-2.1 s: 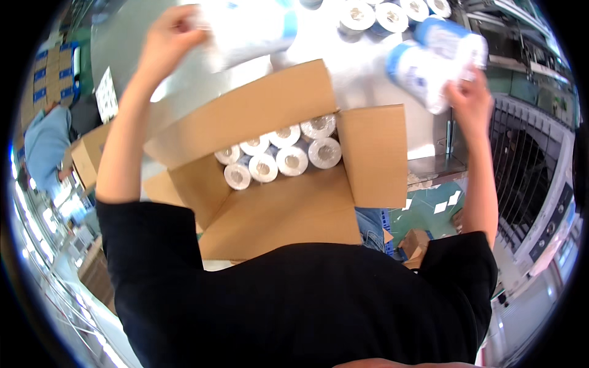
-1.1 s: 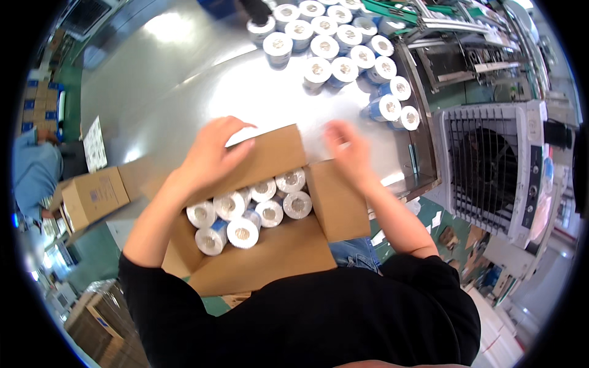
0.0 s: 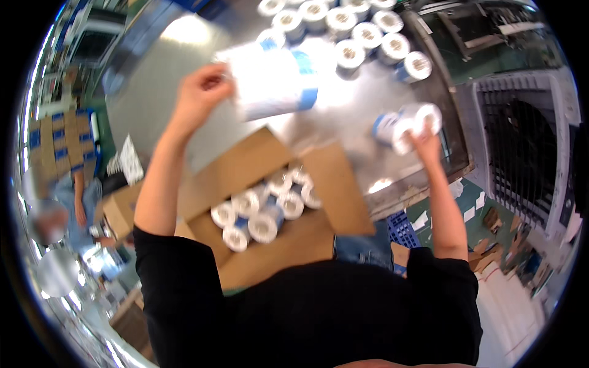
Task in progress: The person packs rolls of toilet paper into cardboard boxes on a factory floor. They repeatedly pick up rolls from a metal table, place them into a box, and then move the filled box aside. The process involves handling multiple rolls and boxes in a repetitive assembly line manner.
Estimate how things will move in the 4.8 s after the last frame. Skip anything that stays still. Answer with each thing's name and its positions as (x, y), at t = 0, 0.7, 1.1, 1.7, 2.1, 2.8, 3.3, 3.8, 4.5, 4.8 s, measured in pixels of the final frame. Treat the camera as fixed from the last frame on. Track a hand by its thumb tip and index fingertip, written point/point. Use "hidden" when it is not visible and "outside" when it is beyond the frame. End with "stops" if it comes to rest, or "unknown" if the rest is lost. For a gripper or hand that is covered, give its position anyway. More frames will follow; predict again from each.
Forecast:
brown cardboard box with blue print: (271, 212) (271, 212) (291, 207) (301, 199) stops
pair of wrapped toilet paper rolls: (271, 81) (276, 199) (304, 197) (304, 197) (304, 197) (304, 197) (304, 197) (304, 197) (304, 197) hidden
pair of wrapped toilet paper rolls: (408, 127) (301, 201) (339, 194) (336, 185) stops
pair of wrapped toilet paper rolls: hidden hidden hidden (352, 66) (330, 80) (235, 232) (228, 230) stops
pair of wrapped toilet paper rolls: hidden (404, 68) (404, 68) (404, 65) (391, 103) (278, 230) (257, 219) stops
pair of wrapped toilet paper rolls: hidden hidden hidden hidden hidden (270, 41) (270, 41) (277, 34) (215, 103) (256, 269)
pair of wrapped toilet paper rolls: hidden hidden hidden hidden hidden (341, 44) (341, 44) (348, 46) (385, 89) (360, 138)
left hand: (233, 91)/(234, 75) (278, 213)/(281, 200) (289, 163)/(287, 141) (345, 72)/(356, 73) (316, 82)/(319, 68) (236, 248)/(238, 236) (230, 134)/(228, 122) (290, 55)/(288, 40) (206, 108)/(213, 93) (288, 232)/(289, 217)
right hand: (408, 134)/(426, 119) (307, 212)/(300, 194) (337, 204)/(337, 193) (388, 63)/(413, 75) (391, 108)/(404, 92) (296, 240)/(279, 218) (315, 100)/(318, 90) (343, 58)/(360, 38) (394, 104)/(400, 79) (390, 177)/(395, 123)

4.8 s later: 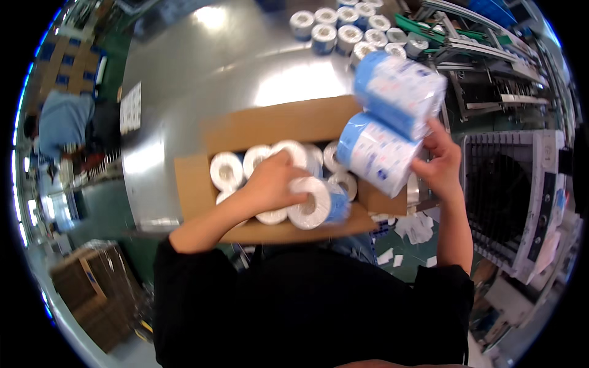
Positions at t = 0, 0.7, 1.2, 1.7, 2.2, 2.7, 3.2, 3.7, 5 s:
brown cardboard box with blue print: (285, 170) (284, 173) (281, 159) (261, 167) (140, 148) (121, 138) stops
brown cardboard box with blue print: hidden hidden hidden (202, 340) (202, 340) outside (262, 365) (254, 367) hidden
pair of wrapped toilet paper rolls: (306, 184) (247, 261) (247, 261) hidden hidden hidden hidden hidden hidden
pair of wrapped toilet paper rolls: (391, 121) (347, 176) hidden hidden hidden hidden hidden hidden hidden
left hand: (301, 195)/(305, 182) (197, 188)/(178, 172) (255, 160)/(242, 141) (308, 200)/(283, 171) (168, 182)/(147, 173) (237, 305)/(222, 311) (235, 317)/(225, 319) (234, 309)/(229, 308) outside
right hand: (407, 155)/(420, 115) (399, 159)/(412, 154) (341, 165)/(356, 147) (316, 181)/(316, 172) (281, 227)/(282, 222) (358, 209)/(353, 199) (366, 202)/(358, 195) (368, 210)/(365, 198) (465, 180)/(479, 185)

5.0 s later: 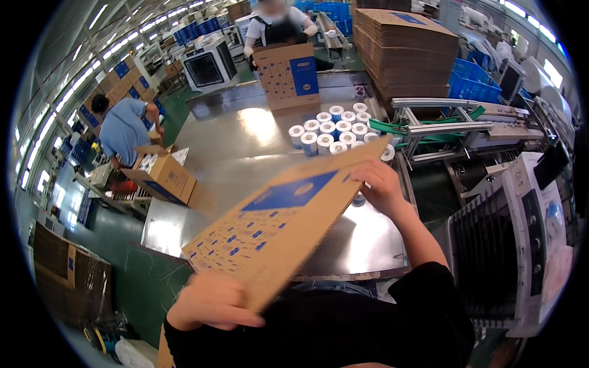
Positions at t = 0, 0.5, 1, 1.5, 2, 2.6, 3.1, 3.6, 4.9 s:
brown cardboard box with blue print: (281, 216) (277, 214) (281, 201) (303, 204) (317, 210) (312, 194) (319, 204) (264, 231) (308, 220)
left hand: (243, 327)/(248, 326) (250, 229)/(244, 206) (248, 220)/(241, 198) (228, 217)/(230, 220) (264, 230)/(261, 230) (295, 232)/(286, 234) (271, 170)/(265, 170) (196, 212)/(199, 208) (237, 221)/(237, 216)
right hand: (349, 186)/(350, 178) (305, 205)/(315, 199) (298, 207)/(319, 204) (371, 209)/(388, 202) (349, 245)/(370, 247) (355, 176)/(346, 186) (358, 207)/(361, 188) (323, 225)/(324, 225) (370, 210)/(375, 202)

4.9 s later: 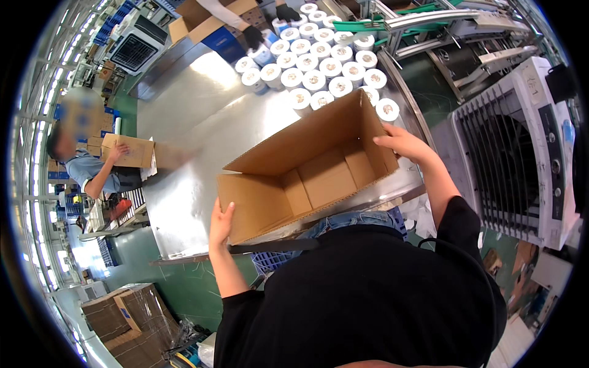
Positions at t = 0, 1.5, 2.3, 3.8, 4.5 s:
brown cardboard box with blue print: (308, 170) (320, 180) (300, 201) stops
pair of wrapped toilet paper rolls: hidden hidden (335, 107) (279, 193) hidden
pair of wrapped toilet paper rolls: hidden hidden (378, 112) (346, 174) (309, 210)
left hand: (232, 200)/(229, 192) (248, 141)/(244, 147) (344, 119)/(334, 106) (270, 195)/(270, 190) (249, 176)/(243, 164)
right hand: (381, 140)/(383, 124) (356, 108)/(364, 111) (391, 113)/(375, 96) (365, 177)/(341, 164) (299, 204)/(290, 190)

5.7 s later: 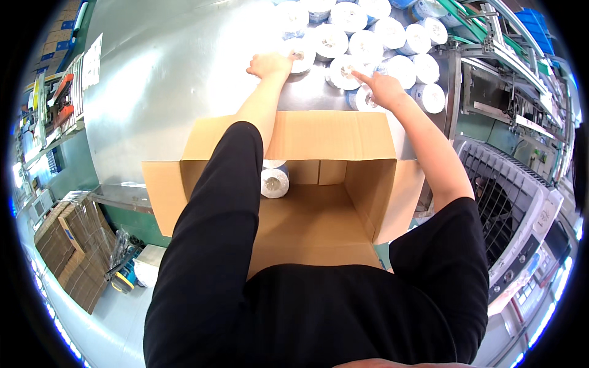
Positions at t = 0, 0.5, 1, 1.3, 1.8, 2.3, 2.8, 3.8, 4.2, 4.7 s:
pair of wrapped toilet paper rolls: (283, 55) (250, 27) (316, 169) (292, 159) (282, 173) stops
pair of wrapped toilet paper rolls: (357, 83) (357, 78) (389, 194) (331, 186) (316, 175) stops
pair of wrapped toilet paper rolls: hidden hidden hidden hidden (339, 58) (341, 51) (243, 79) (196, 175) stops
pair of wrapped toilet paper rolls: hidden hidden hidden hidden (405, 83) (409, 75) (464, 84) (231, 175) stops
pair of wrapped toilet paper rolls: hidden hidden hidden hidden hidden hidden hidden (270, 17) (298, 14) (286, 25)
pair of wrapped toilet paper rolls: hidden hidden hidden hidden hidden hidden hidden (401, 116) (422, 105) (419, 77)
left hand: (294, 59)/(273, 59) (187, 37)/(199, 33) (323, 182)/(323, 167) (297, 169)/(297, 162) (334, 85)/(335, 73) (356, 58)/(341, 47) (167, 37)/(191, 25) (227, 56)/(234, 41) (287, 20)/(304, 20) (261, 34)/(273, 20)
right hand: (376, 98)/(353, 72) (362, 93)/(352, 75) (416, 219)/(444, 199) (346, 199)/(341, 170) (282, 178)/(282, 172) (393, 78)/(418, 78) (468, 110)/(490, 101) (314, 118)/(311, 110) (438, 110)/(436, 91) (418, 90)/(430, 72)

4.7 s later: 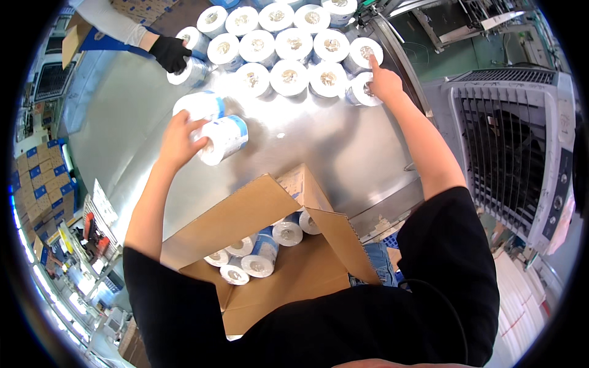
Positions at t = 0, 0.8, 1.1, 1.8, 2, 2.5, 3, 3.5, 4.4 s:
brown cardboard box with blue print: (271, 248) (271, 248) (271, 248) (271, 248) (280, 232) (276, 238) stops
pair of wrapped toilet paper rolls: (212, 126) (271, 259) (272, 237) (281, 240) stops
pair of wrapped toilet paper rolls: (364, 72) (266, 297) (283, 269) (312, 222) (315, 227) stops
pair of wrapped toilet paper rolls: hidden (261, 109) (261, 109) (261, 109) (261, 109) (276, 89) (207, 118) (204, 306) hidden
pair of wrapped toilet paper rolls: hidden (318, 108) (318, 108) (318, 108) (318, 108) (335, 77) (346, 119) (263, 289) (254, 265)
left hand: (203, 141)/(204, 123) (284, 242)/(281, 226) (285, 231)/(283, 215) (253, 248)/(250, 234) (262, 185)/(254, 172) (291, 98)/(280, 82) (196, 121)/(188, 106) (219, 298)/(219, 289) (255, 103)/(254, 80)
right hand: (374, 83)/(374, 56) (313, 295)/(270, 287) (316, 278)/(285, 271) (324, 228)/(317, 213) (299, 242)/(297, 235) (341, 95)/(343, 63) (351, 130)/(355, 104) (295, 310)/(256, 285) (285, 69)/(321, 56)

